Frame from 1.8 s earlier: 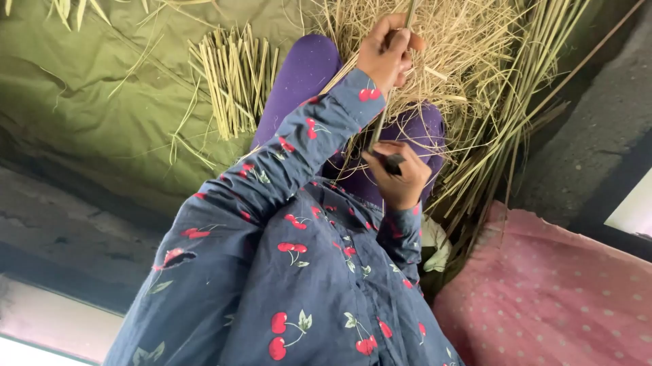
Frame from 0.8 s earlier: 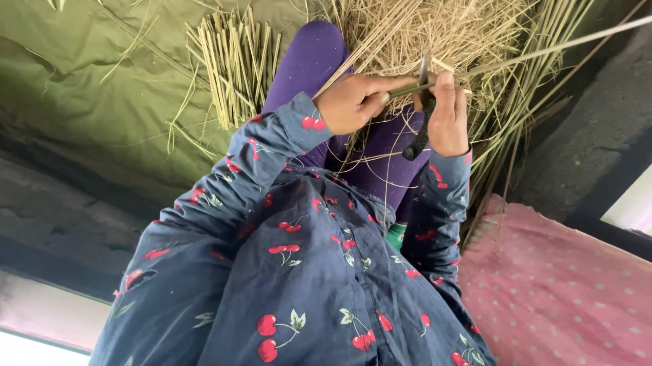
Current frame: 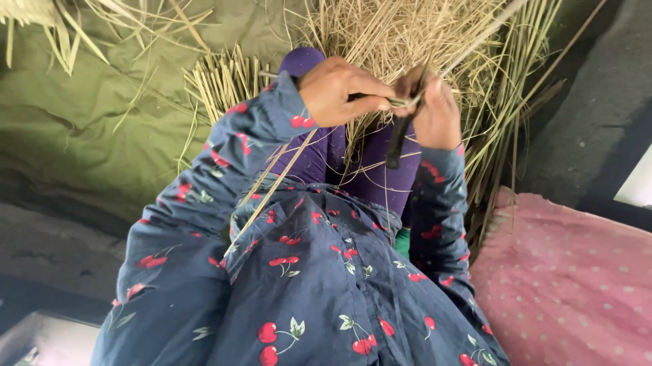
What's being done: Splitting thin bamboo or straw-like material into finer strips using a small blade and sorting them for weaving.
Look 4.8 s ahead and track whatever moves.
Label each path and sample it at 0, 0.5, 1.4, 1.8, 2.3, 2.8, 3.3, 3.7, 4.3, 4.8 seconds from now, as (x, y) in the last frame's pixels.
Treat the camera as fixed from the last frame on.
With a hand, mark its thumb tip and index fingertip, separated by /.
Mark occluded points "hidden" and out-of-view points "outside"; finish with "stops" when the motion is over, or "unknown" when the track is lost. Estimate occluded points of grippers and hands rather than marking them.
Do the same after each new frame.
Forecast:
small curved knife with black handle: (404, 117) (412, 54) (372, 147) (377, 137) (368, 147) (411, 100) (431, 90) (431, 102) (426, 115) (423, 113)
bunch of green reed pieces: (387, 101) (360, 55) (367, 57) (355, 55) (365, 54) (400, 25) (406, 91) (408, 100) (384, 106) (375, 96)
left hand: (381, 104)/(397, 100) (363, 56)/(372, 50) outside outside outside (400, 32)/(422, 25) (396, 95)/(411, 86) (402, 103)/(421, 96) (392, 112)/(388, 110) (385, 92)/(358, 97)
right hand: (435, 77)/(403, 95) (409, 45)/(405, 54) (353, 119)/(365, 138) (344, 145)/(363, 121) (331, 147)/(350, 123) (410, 104)/(403, 81) (441, 93)/(423, 114) (455, 98)/(419, 125) (439, 98)/(429, 96) (416, 95)/(415, 96)

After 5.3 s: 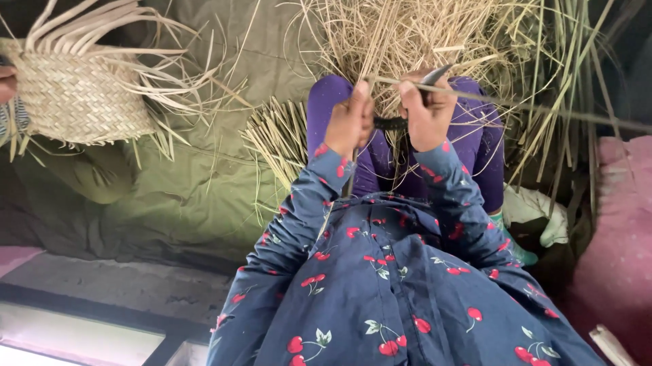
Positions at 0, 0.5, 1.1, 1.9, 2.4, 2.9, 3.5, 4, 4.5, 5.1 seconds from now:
small curved knife with black handle: (420, 94) (385, 126) (395, 134) (386, 143) (409, 85) (414, 93) (422, 123) (428, 90) (428, 91) (392, 131)
bunch of green reed pieces: (359, 117) (344, 94) (341, 99) (347, 88) (374, 103) (375, 113) (376, 125) (372, 112) (371, 114) (332, 114)
left hand: (359, 85)/(364, 120) (331, 54)/(345, 61) (315, 37)/(329, 38) (329, 45)/(355, 43) (369, 113)/(373, 122) (370, 121)/(370, 134) (371, 129)/(365, 131) (372, 119)/(374, 125) (369, 123)/(361, 115) (316, 76)/(327, 82)
right hand: (408, 82)/(404, 84) (376, 140)/(376, 136) (383, 164)/(380, 141) (355, 159)/(360, 137) (414, 86)/(410, 90) (421, 85)/(406, 94) (422, 97)/(414, 111) (413, 71)/(417, 84) (407, 77)/(407, 85) (369, 140)/(371, 134)

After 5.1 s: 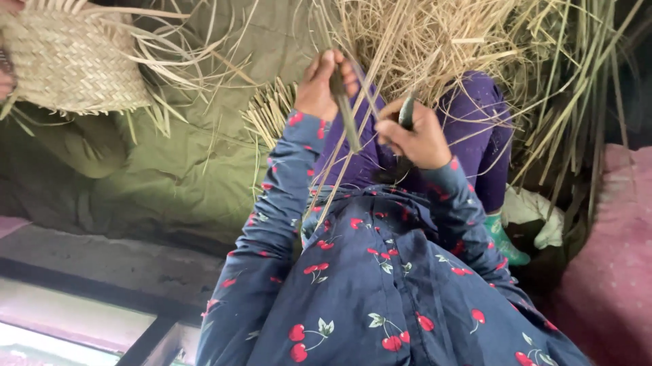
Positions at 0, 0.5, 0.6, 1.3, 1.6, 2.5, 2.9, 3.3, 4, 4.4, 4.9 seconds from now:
small curved knife with black handle: (405, 120) (409, 120) (408, 122) (397, 118) (370, 128) (410, 134) (421, 127) (424, 116) (416, 143) (421, 123) (435, 116)
bunch of green reed pieces: (341, 97) (358, 83) (358, 82) (339, 101) (335, 116) (374, 94) (388, 100) (390, 103) (390, 94) (359, 113) (371, 111)
long pale reed stalk: hidden hidden hidden hidden hidden (384, 112) (402, 100) (403, 85) (399, 71) (383, 71) (413, 76)
left hand: (327, 53)/(339, 60) (344, 47)/(358, 43) (344, 45)/(357, 40) (347, 79)/(356, 77) (345, 134)/(337, 131) (392, 75)/(398, 71) (401, 71)/(414, 76) (398, 75)/(410, 80) (399, 59)/(408, 65) (372, 92)/(377, 103) (375, 117)/(376, 127)
right hand: (381, 128)/(383, 121) (378, 120)/(380, 117) (377, 124)/(379, 124) (374, 125)/(373, 119) (356, 134)/(358, 134) (387, 138)/(386, 137) (395, 125)/(401, 124) (395, 114)/(405, 113) (375, 154)/(389, 134) (409, 126)/(403, 111) (434, 107)/(430, 102)

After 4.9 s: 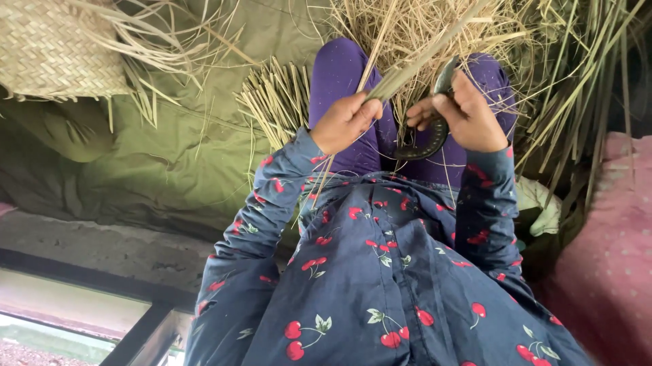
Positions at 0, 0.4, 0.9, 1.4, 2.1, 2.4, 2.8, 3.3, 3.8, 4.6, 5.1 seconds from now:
small curved knife with black handle: (440, 107) (430, 87) (428, 90) (429, 125) (415, 108) (410, 97) (446, 68) (415, 81) (387, 138) (430, 102) (416, 152)
bunch of green reed pieces: (372, 100) (372, 98) (374, 107) (351, 100) (277, 109) hidden hidden hidden hidden hidden hidden
long pale reed stalk: (418, 63) (433, 62) (457, 66) (460, 80) (455, 81) (441, 75) (457, 64) (451, 61) (378, 64) (397, 67) (426, 41)
left hand: (376, 107)/(377, 117) (372, 107)/(375, 105) (381, 120)/(373, 113) (362, 109)/(361, 105) (290, 106)/(268, 101) (324, 83)/(336, 88) (393, 118)/(395, 106) (362, 89)/(372, 73) (374, 36)/(390, 18) (402, 30)/outside (429, 12)/outside
right hand: (439, 97)/(435, 91) (435, 76)/(419, 94) (441, 69)/(424, 95) (418, 105)/(422, 142) (415, 111)/(421, 147) (408, 94)/(413, 130) (435, 75)/(427, 70) (408, 92)/(413, 73) (388, 141)/(393, 140) (430, 112)/(417, 90) (390, 179)/(390, 134)

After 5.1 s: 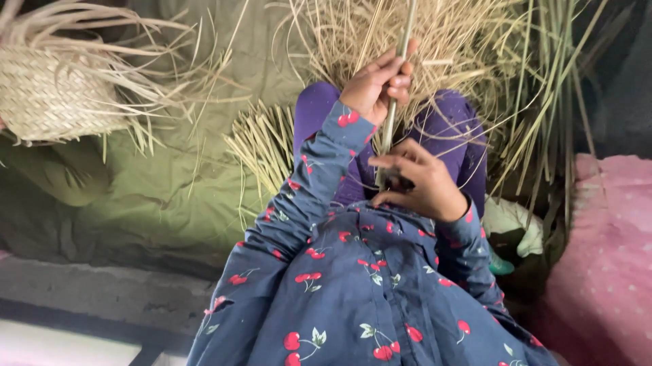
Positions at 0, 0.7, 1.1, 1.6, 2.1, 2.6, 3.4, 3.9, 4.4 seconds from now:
small curved knife with black handle: (395, 179) (388, 180) (389, 181) (441, 156) (458, 139) (465, 92) (469, 95) (472, 146) (427, 84)
long pale reed stalk: (397, 86) (407, 55) (413, 54) (414, 68) (442, 47) (455, 74) (502, 68) (451, 127) (406, 97)
left hand: (398, 63)/(414, 40) (401, 64)/(417, 46) (406, 68)/(423, 50) (415, 58)/(431, 46) (424, 83)/(430, 71) (419, 112)/(430, 102) (416, 102)/(422, 104) (420, 117)/(436, 111) (378, 115)/(379, 119)
right hand: (374, 204)/(371, 164) (365, 189)/(369, 170) (363, 186)/(367, 169) (434, 168)/(423, 166) (460, 146)/(452, 140) (470, 90)/(465, 111) (488, 74)/(464, 114) (482, 110)/(469, 155) (420, 92)/(427, 89)

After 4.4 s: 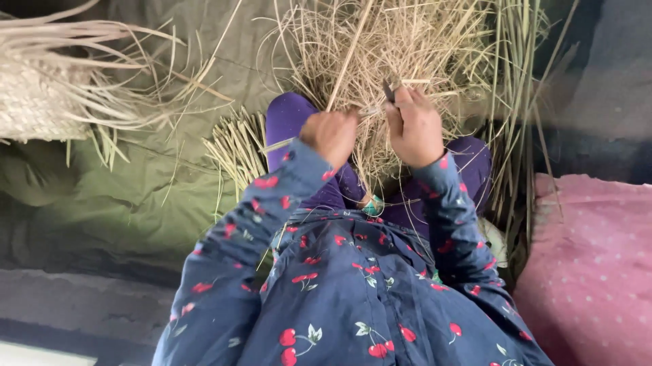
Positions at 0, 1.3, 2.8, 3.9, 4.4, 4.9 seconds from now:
small curved knife with black handle: (391, 97) (408, 161) (448, 113) (436, 108) (397, 129) (393, 140)
long pale reed stalk: (372, 108) (386, 84) (426, 96) (415, 87) (393, 85) (376, 71)
left hand: (345, 123)/(347, 127) (383, 17)/(400, 17) (386, 101)/(389, 114) (404, 93)/(400, 101) (398, 55)/(410, 74) (385, 43)/(398, 46)
right hand: (385, 103)/(392, 102) (368, 171)/(384, 137) (473, 83)/(443, 119) (425, 96)/(432, 98) (397, 139)/(407, 158) (379, 153)/(393, 153)

